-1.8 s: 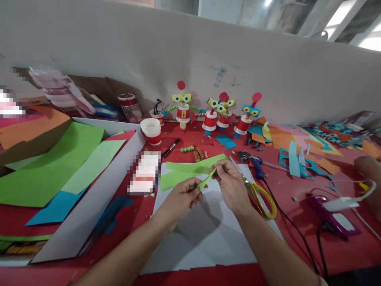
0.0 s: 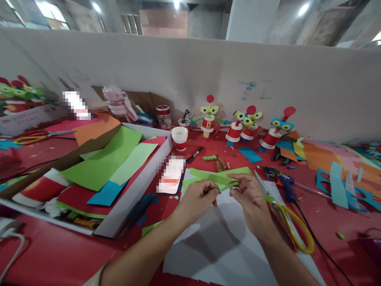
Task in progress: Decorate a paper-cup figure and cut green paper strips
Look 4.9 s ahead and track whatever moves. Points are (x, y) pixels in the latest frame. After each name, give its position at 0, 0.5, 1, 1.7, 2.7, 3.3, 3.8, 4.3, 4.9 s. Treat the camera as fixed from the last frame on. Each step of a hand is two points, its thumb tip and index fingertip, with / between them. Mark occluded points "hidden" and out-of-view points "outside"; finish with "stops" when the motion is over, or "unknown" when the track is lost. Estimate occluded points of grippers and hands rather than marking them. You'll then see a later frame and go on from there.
thin folded green paper strip: (219, 190) (215, 204) (193, 220) (215, 195) (220, 193) (164, 242) (193, 218) (172, 230) outside
left hand: (219, 190)/(220, 197) (217, 203)/(219, 207) (217, 207)/(223, 208) (212, 200)/(222, 196) (213, 202)/(210, 210) (140, 224)/(133, 241) (200, 223)/(192, 203) (141, 266)/(142, 261) (148, 280)/(156, 260)
right hand: (231, 188)/(232, 182) (221, 200)/(220, 209) (223, 198)/(220, 206) (227, 192)/(226, 198) (250, 177)/(256, 177) (197, 231)/(193, 236) (214, 202)/(213, 207) (225, 189)/(226, 190) (201, 223)/(201, 222)

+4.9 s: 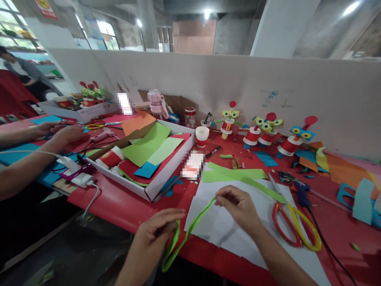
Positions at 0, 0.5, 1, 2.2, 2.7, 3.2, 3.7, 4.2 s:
thin folded green paper strip: (183, 241) hidden hidden hidden hidden hidden hidden (80, 257)
wide green paper strip: (233, 175) (233, 175) (233, 175) (231, 173) (226, 150) (287, 224) (273, 224) (231, 163)
narrow flat green paper strip: (245, 180) (245, 180) (245, 180) (236, 191) (231, 188) (233, 179) (235, 171) (237, 174)
right hand: (217, 199)/(217, 198) (210, 205)/(203, 201) (241, 181)/(238, 173) (240, 188)/(237, 192) (237, 178)/(231, 173) unknown

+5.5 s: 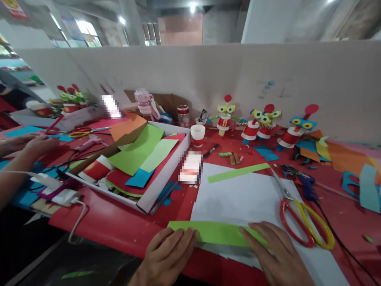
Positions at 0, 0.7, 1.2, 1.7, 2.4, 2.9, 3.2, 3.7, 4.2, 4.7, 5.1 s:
wide green paper strip: (217, 234) (209, 231) (203, 229) (202, 224) (222, 228) (218, 227) (221, 229) (221, 228) (225, 231) (222, 216) (241, 226)
left hand: (185, 248)/(198, 239) (238, 248)/(240, 250) (233, 238)/(233, 242) (235, 236)/(233, 241) (223, 235)/(219, 238) (186, 222)/(177, 229) (171, 220)/(166, 227) (223, 265)/(225, 235) (188, 257)/(188, 226) (200, 267)/(207, 245) (228, 231)/(237, 221)
right hand: (268, 246)/(245, 232) (261, 250)/(253, 248) (266, 242)/(268, 248) (269, 242)/(275, 252) (237, 272)/(235, 240) (235, 271)/(234, 239) (234, 270)/(234, 238) (244, 272)/(243, 240) (270, 264)/(271, 239) (248, 244)/(253, 254) (255, 283)/(248, 274)

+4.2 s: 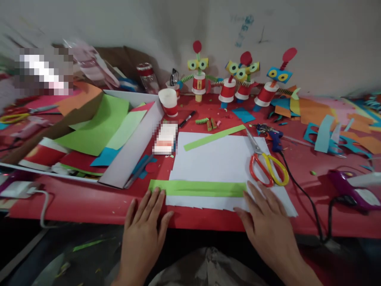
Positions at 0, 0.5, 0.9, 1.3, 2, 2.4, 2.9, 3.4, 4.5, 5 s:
wide green paper strip: (199, 188) (197, 177) (212, 182) (195, 188) (177, 185) (176, 186) (175, 185) (174, 185) (191, 187) (187, 187)
left hand: (168, 214)/(164, 191) (176, 219)/(180, 203) (199, 188)/(209, 179) (191, 191)/(203, 181) (207, 187)/(207, 190) (206, 186)/(205, 190) (204, 187)/(213, 179) (205, 194)/(218, 186) (168, 187)/(159, 194) (152, 188)/(149, 194)
right hand: (236, 204)/(239, 187) (219, 194)/(223, 200) (221, 220)/(216, 216) (230, 195)/(219, 191) (232, 187)/(232, 190) (234, 186)/(233, 189) (233, 186)/(234, 190) (229, 195)/(220, 180) (209, 211)/(211, 187) (210, 210)/(211, 186)

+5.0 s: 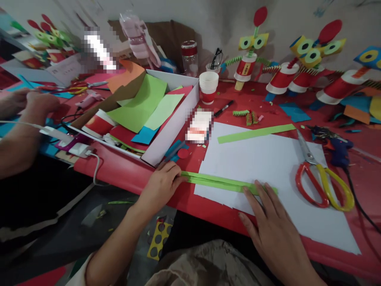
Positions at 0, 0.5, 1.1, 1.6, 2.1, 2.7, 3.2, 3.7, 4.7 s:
wide green paper strip: (219, 183) (220, 183) (220, 182) (221, 183) (221, 183) (216, 181) (237, 152) (266, 114) (220, 126)
left hand: (184, 175)/(180, 180) (174, 174)/(177, 180) (170, 174)/(176, 172) (172, 188)/(182, 178) (187, 200)/(186, 178) (235, 239)/(244, 225) unknown
right hand: (242, 214)/(246, 189) (242, 215)/(246, 189) (242, 215)/(245, 189) (244, 217)/(246, 188) (242, 216)/(246, 190) (263, 202)/(252, 196) unknown

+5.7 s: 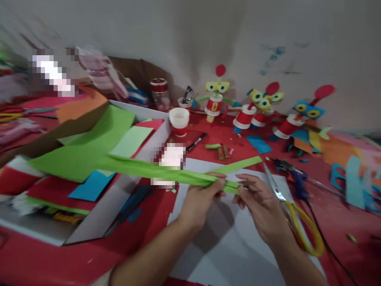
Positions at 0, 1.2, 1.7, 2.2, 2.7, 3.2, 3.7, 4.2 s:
wide green paper strip: (176, 175) (183, 175) (185, 166) (189, 162) (188, 161) (179, 161) (187, 166) (199, 172)
left hand: (229, 179)/(226, 178) (232, 181)/(231, 179) (233, 183)/(228, 186) (230, 183)/(223, 182) (229, 180)/(224, 179) (218, 172)/(210, 172) (224, 178)/(214, 176) (234, 186)/(224, 184)
right hand: (236, 189)/(236, 180) (241, 188)/(241, 182) (229, 195)/(225, 195) (231, 197)/(227, 198) (233, 193)/(228, 197) (235, 192)/(229, 195) (235, 196)/(230, 186) (234, 198)/(228, 201)

